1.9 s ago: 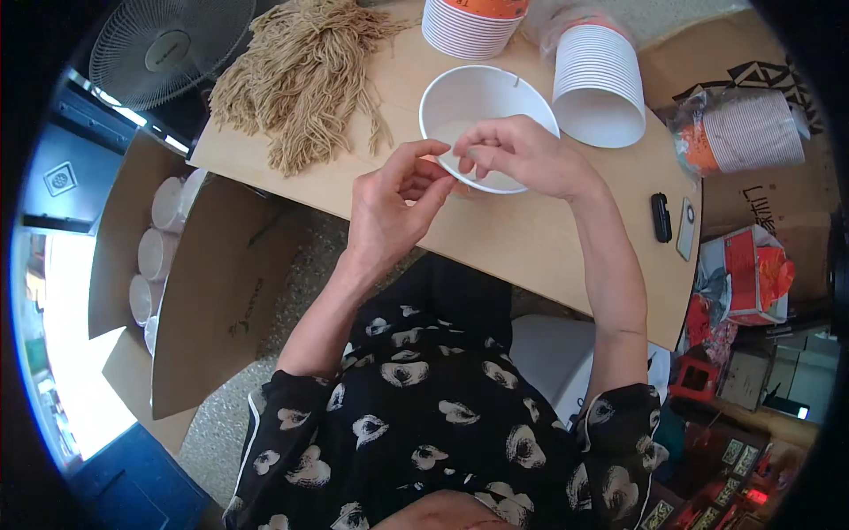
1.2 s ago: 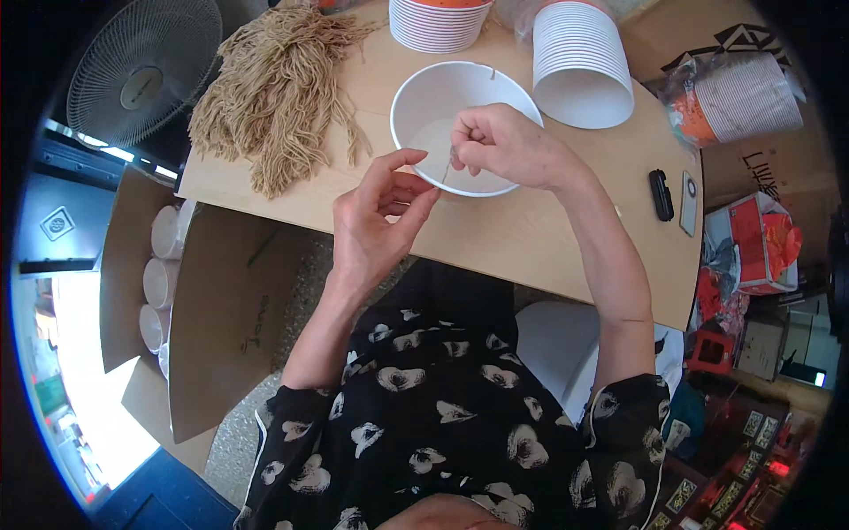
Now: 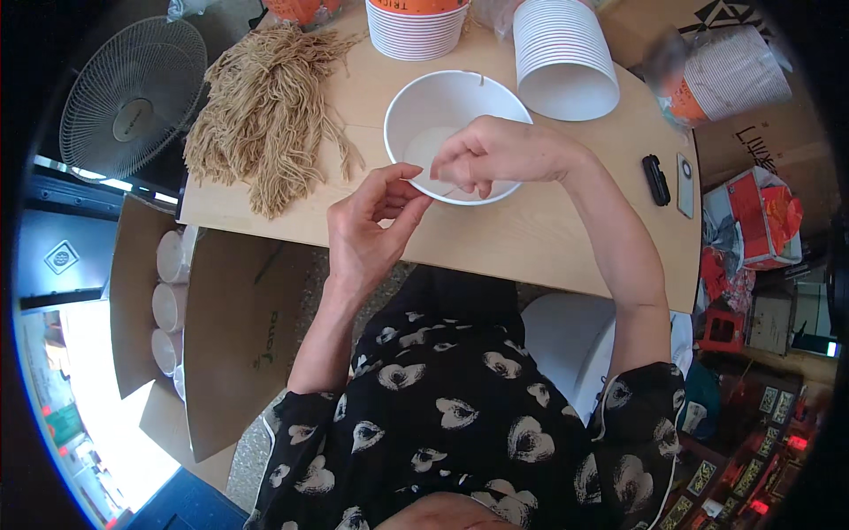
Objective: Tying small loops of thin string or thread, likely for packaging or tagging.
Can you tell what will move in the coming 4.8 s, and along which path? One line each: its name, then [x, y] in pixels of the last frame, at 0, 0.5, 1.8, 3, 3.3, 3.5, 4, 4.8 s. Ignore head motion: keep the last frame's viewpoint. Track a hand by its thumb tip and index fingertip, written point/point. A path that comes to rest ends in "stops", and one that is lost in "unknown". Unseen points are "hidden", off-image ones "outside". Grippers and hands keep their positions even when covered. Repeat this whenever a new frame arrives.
orange paper bucket with white inside: [458, 136] [455, 153] stops
thin tan string: [447, 192] [439, 191] [471, 150] [487, 180] [474, 204] [475, 201] [478, 190] [476, 178]
left hand: [424, 200]/[416, 169] [396, 193]/[392, 174] [470, 143]/[482, 140] [462, 187]/[462, 190] [452, 207]/[451, 208] [450, 204]/[451, 205] [460, 195]/[455, 201] [455, 187]/[464, 187]
right hand: [454, 178]/[454, 187] [473, 185]/[477, 181] [505, 133]/[502, 130] [523, 156]/[501, 163] [490, 197]/[471, 199] [490, 193]/[478, 194] [491, 188]/[481, 190] [497, 176]/[490, 170]

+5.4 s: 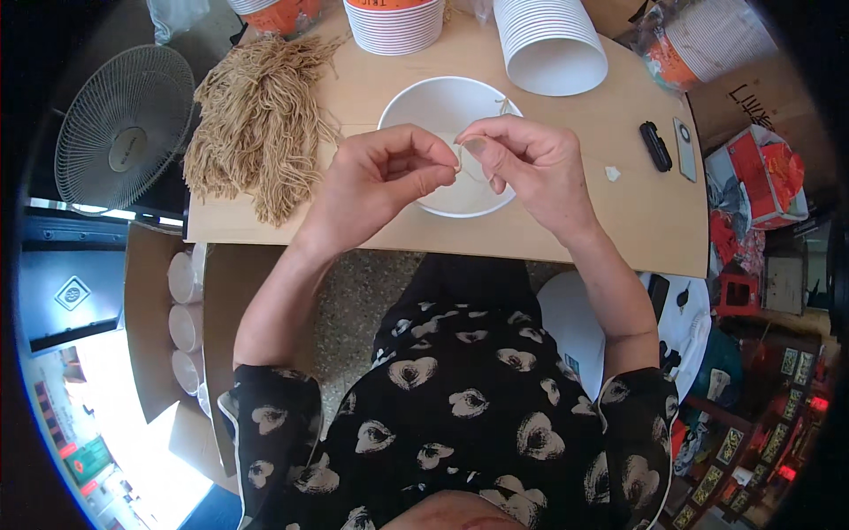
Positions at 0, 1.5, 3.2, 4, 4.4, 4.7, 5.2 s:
orange paper bucket with white inside: [451, 144] [456, 150] [482, 160] [488, 165] stops
thin tan string: [460, 159] [428, 165] [450, 151] [449, 155] [452, 151] [452, 153] [463, 156]
left hand: [447, 180]/[451, 169] [417, 179]/[427, 170] [432, 152]/[437, 141] [439, 160]/[426, 130] [440, 155]/[425, 124] [441, 154]/[423, 124] [453, 168]/[432, 130]
right hand: [476, 142]/[462, 139] [432, 158]/[438, 173] [453, 167]/[457, 154] [458, 167]/[461, 164] [460, 161]/[462, 158] [461, 160]/[465, 153] [470, 158]/[466, 156]

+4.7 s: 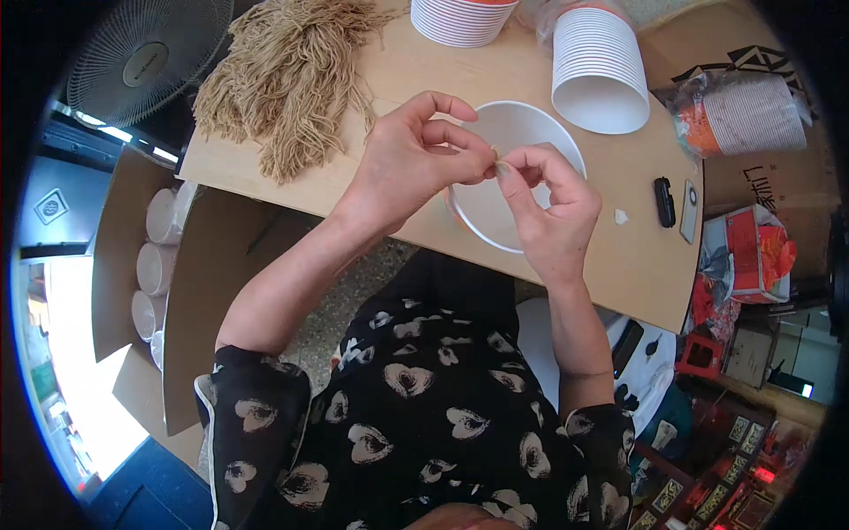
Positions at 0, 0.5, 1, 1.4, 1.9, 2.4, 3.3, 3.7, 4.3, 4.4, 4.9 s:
thin tan string: [495, 158] [505, 164] [502, 170] [496, 165] [491, 179] [495, 175] [507, 182] [506, 175] [500, 186] [502, 186] [513, 181]
left hand: [485, 156]/[472, 120] [493, 172]/[483, 128] [484, 169]/[476, 128] [484, 173]/[490, 141] [477, 173]/[479, 160] [482, 180]/[484, 166] [490, 188]/[492, 169] [491, 185]/[493, 149] [491, 186]/[491, 159] [493, 187]/[494, 161] [492, 188]/[497, 151]
right hand: [503, 167]/[507, 161] [511, 167]/[505, 164] [533, 158]/[519, 146] [505, 174]/[509, 165] [510, 175]/[503, 167] [506, 176]/[501, 165] [515, 177]/[512, 186] [532, 167]/[520, 167] [511, 187]/[501, 169] [513, 188]/[504, 172] [530, 173]/[525, 175]

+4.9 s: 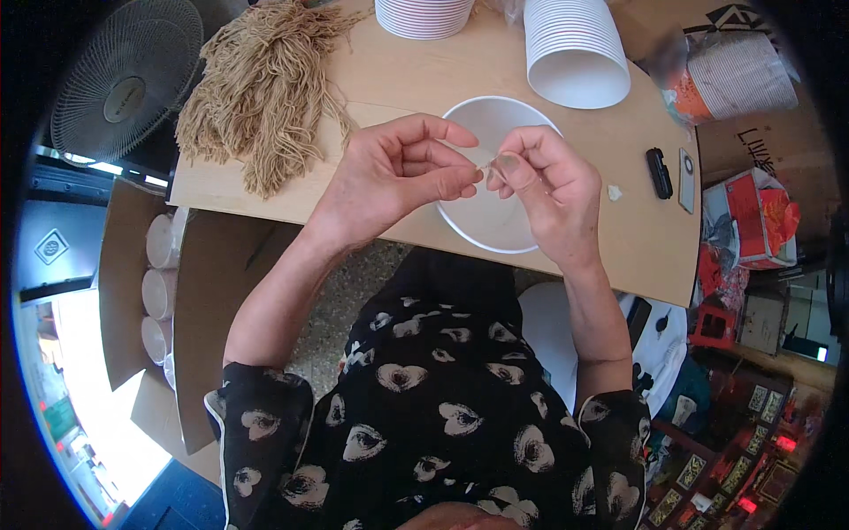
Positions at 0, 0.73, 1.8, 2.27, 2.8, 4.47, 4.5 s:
orange paper bucket with white inside: [501, 174] [501, 174] [501, 174] [501, 174] [528, 173] outside outside
thin tan string: [487, 168] [499, 154] [512, 161] [508, 164] [534, 139] hidden hidden
left hand: [465, 178]/[468, 140] [476, 165]/[482, 156] [486, 160]/[494, 159] [490, 177]/[501, 156] [465, 159]/[476, 149] outside outside
right hand: [504, 158]/[500, 161] [520, 149]/[510, 150] [505, 184]/[505, 177] [514, 169]/[519, 173] [605, 146]/[587, 143] unknown

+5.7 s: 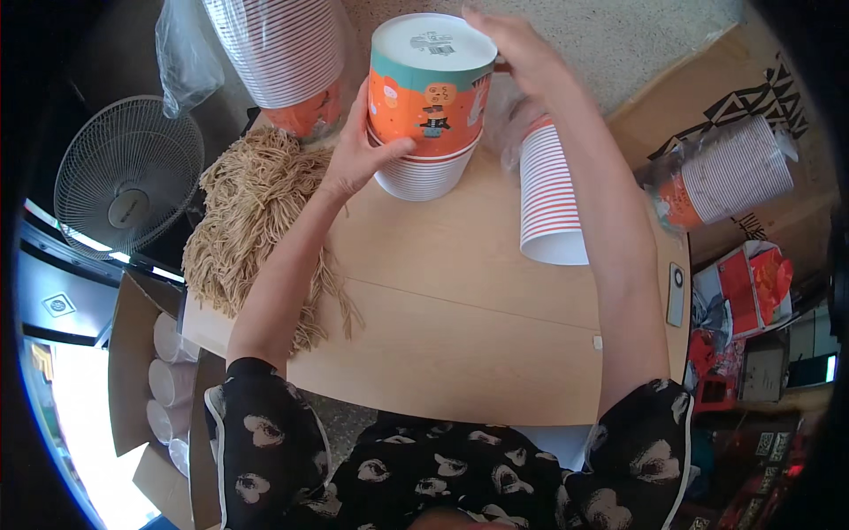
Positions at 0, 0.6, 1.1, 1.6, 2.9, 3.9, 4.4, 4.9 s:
orange paper bucket with white inside: [430, 87] [424, 116] stops
orange paper bucket with white inside: [557, 245] [557, 245] [566, 237] [570, 290] [487, 344] [487, 344] [487, 344] [477, 351]
thin tan string: hidden hidden hidden hidden [350, 312] [432, 414] [456, 422] [505, 430]
left hand: [411, 135]/[374, 77] [458, 210]/[437, 182] [523, 231]/[515, 228] [521, 275]/[512, 261] [358, 302]/[359, 298] [481, 474]/[487, 450] [470, 463]/[470, 439] [470, 415]/[480, 411]
right hand: [458, 21]/[454, 32] [633, 164]/[636, 158] [608, 246]/[615, 248] [624, 280]/[628, 286] [548, 402]/[546, 399] [515, 449]/[478, 429] [480, 467]/[480, 462] [510, 438]/[511, 435]

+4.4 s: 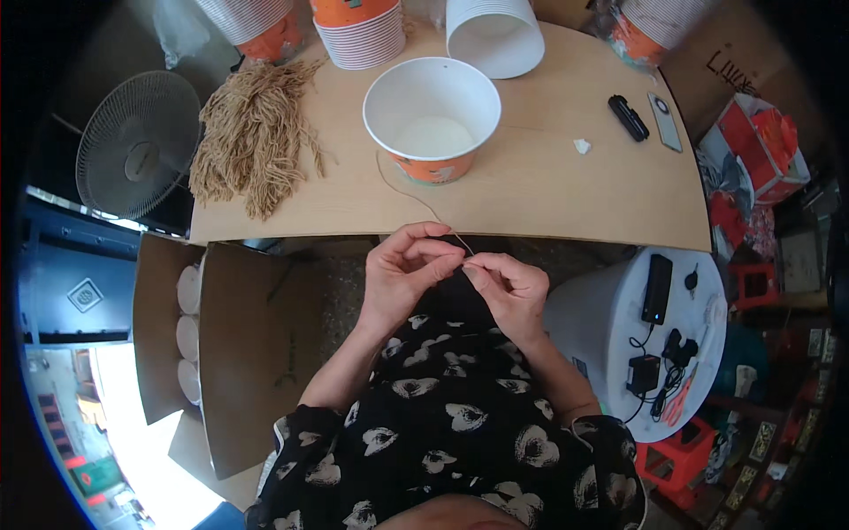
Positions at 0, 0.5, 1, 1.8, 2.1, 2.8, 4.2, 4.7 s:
orange paper bucket with white inside: [432, 119] [424, 124] [422, 126] [423, 125] [423, 126] [416, 127] [407, 127] [382, 127]
thin tan string: [422, 203] [472, 192] [467, 177] [466, 178] [466, 177] [468, 170] [487, 143] [495, 144]
left hand: [452, 260]/[446, 227] [428, 180]/[432, 164] [447, 179]/[455, 161] [456, 181]/[461, 158] [459, 181]/[461, 160] [449, 161]/[465, 141] [482, 180]/[499, 111] [460, 171]/[475, 133]
right hand: [469, 269]/[469, 264] [483, 204]/[483, 200] [473, 187]/[473, 182] [472, 184]/[469, 178] [473, 187]/[471, 184] [472, 175]/[471, 170] [494, 148]/[491, 140] [519, 137]/[515, 135]

